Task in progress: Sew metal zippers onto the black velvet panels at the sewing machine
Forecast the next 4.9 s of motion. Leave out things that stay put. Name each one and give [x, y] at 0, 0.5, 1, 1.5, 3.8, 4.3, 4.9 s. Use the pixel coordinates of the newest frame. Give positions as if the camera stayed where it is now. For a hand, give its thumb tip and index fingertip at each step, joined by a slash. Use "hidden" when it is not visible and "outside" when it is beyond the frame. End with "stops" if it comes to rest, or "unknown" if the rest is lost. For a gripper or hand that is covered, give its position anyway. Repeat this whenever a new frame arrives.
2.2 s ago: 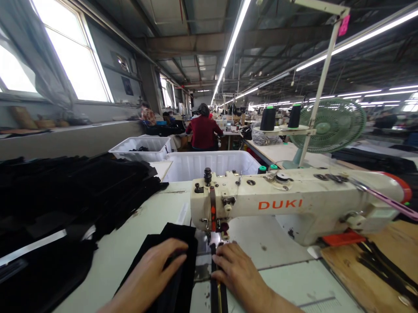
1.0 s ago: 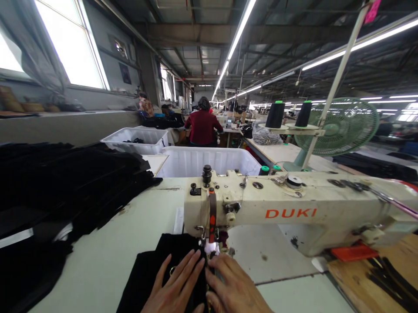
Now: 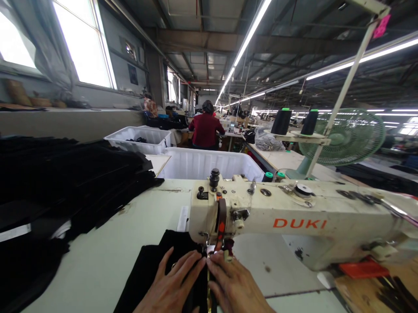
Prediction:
black velvet panel with metal ring: [167, 276] [165, 276] [161, 300] hidden [166, 266] [161, 274] [161, 288]
black zipper with gold teeth: [210, 291] [209, 292] outside outside [211, 290] [210, 295] outside
left hand: [187, 294]/[205, 263] [189, 294]/[208, 261] outside/[210, 294] unknown
right hand: [210, 283]/[206, 261] [212, 279]/[205, 259] [228, 301]/[210, 276] outside [222, 269]/[217, 258] [219, 257]/[215, 252] [221, 255]/[216, 252]

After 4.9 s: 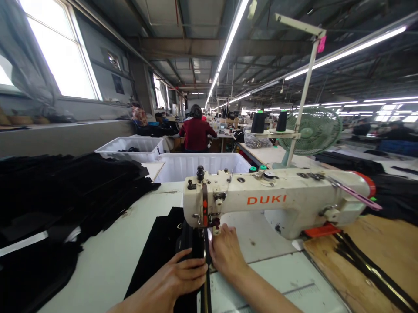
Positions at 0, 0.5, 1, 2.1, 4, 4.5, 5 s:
black velvet panel with metal ring: [167, 256] [165, 254] [168, 236] [169, 223] [248, 242] [246, 251] [242, 257]
black zipper with gold teeth: [206, 274] [205, 267] [204, 251] [203, 249] [209, 255] [206, 263] [205, 271]
plain black velvet panel: hidden hidden hidden hidden [79, 189] [112, 216] [134, 234]
left hand: outside/[211, 280] outside/[209, 278] [191, 277]/[208, 254] [194, 278]/[202, 239] [88, 184]/[85, 190] [124, 216]/[119, 226] unknown
right hand: [215, 235]/[211, 235] [220, 232]/[213, 226] [214, 248]/[203, 235] [215, 253]/[201, 242] [215, 268]/[208, 252] [212, 274]/[200, 256] [211, 281]/[199, 263]

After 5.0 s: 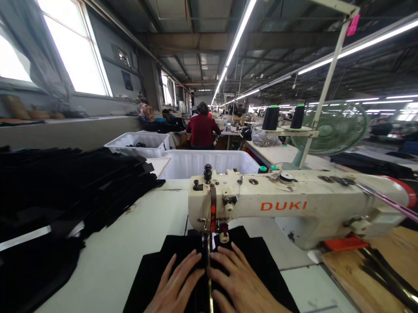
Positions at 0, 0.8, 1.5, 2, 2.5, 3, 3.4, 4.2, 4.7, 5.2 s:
black velvet panel with metal ring: [251, 270] [246, 265] [245, 262] [245, 261] [244, 255] [242, 247] [246, 269] [262, 295] [260, 301] [259, 301]
black zipper with gold teeth: [210, 283] [209, 277] [209, 273] [209, 272] [209, 268] [209, 262] [210, 281] [214, 281] [212, 288] [213, 287]
plain black velvet panel: [134, 237] [172, 272] [172, 267] [172, 266] [172, 262] [173, 257] [170, 274] [156, 306] [156, 307] outside
right hand: [216, 294]/[203, 273] [212, 283]/[208, 265] [212, 284]/[207, 263] [211, 286]/[208, 263] [211, 276]/[207, 257] [212, 264]/[207, 247] [215, 264]/[206, 246] outside outside outside

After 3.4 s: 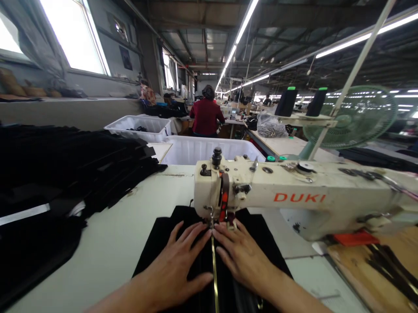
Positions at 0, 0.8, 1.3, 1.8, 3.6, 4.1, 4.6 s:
black velvet panel with metal ring: [251, 256] [269, 283] [266, 289] [265, 289] hidden hidden [248, 236]
black zipper with gold teeth: [214, 265] [219, 266] [216, 273] [217, 272] hidden hidden [211, 230]
plain black velvet panel: [173, 256] [160, 288] [159, 289] [168, 298] hidden hidden [174, 225]
left hand: [204, 271]/[213, 233] outside outside outside unknown
right hand: [219, 250]/[210, 231] outside outside outside unknown

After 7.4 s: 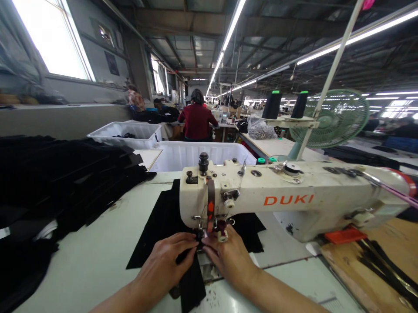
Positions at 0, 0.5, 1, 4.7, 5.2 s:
black velvet panel with white strip: [21, 268] [21, 268] [21, 268] hidden [143, 273]
black zipper with gold teeth: hidden hidden hidden outside [213, 282]
left hand: [194, 248]/[202, 245] [196, 250]/[205, 245] [194, 257]/[209, 246] unknown
right hand: [207, 248]/[202, 244] [206, 243]/[204, 241] [209, 245]/[204, 243] outside/[411, 308] [217, 276]/[220, 286]

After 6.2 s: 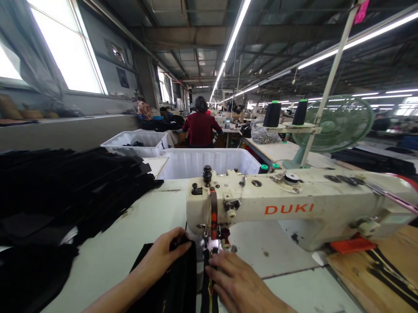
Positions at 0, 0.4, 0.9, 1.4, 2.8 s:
black velvet panel with white strip: [167, 278] [172, 278] [169, 277] [171, 275] [169, 267]
black zipper with gold teeth: [210, 287] [215, 291] [214, 290] [214, 287] [213, 278]
left hand: [191, 241]/[191, 242] [200, 299]/[206, 261] [197, 295]/[209, 261] [197, 296]/[210, 262] [195, 288]/[209, 254]
right hand: [214, 286]/[205, 273] [215, 286]/[207, 276] [215, 285]/[205, 272] [215, 279]/[207, 263] [213, 269]/[207, 251]

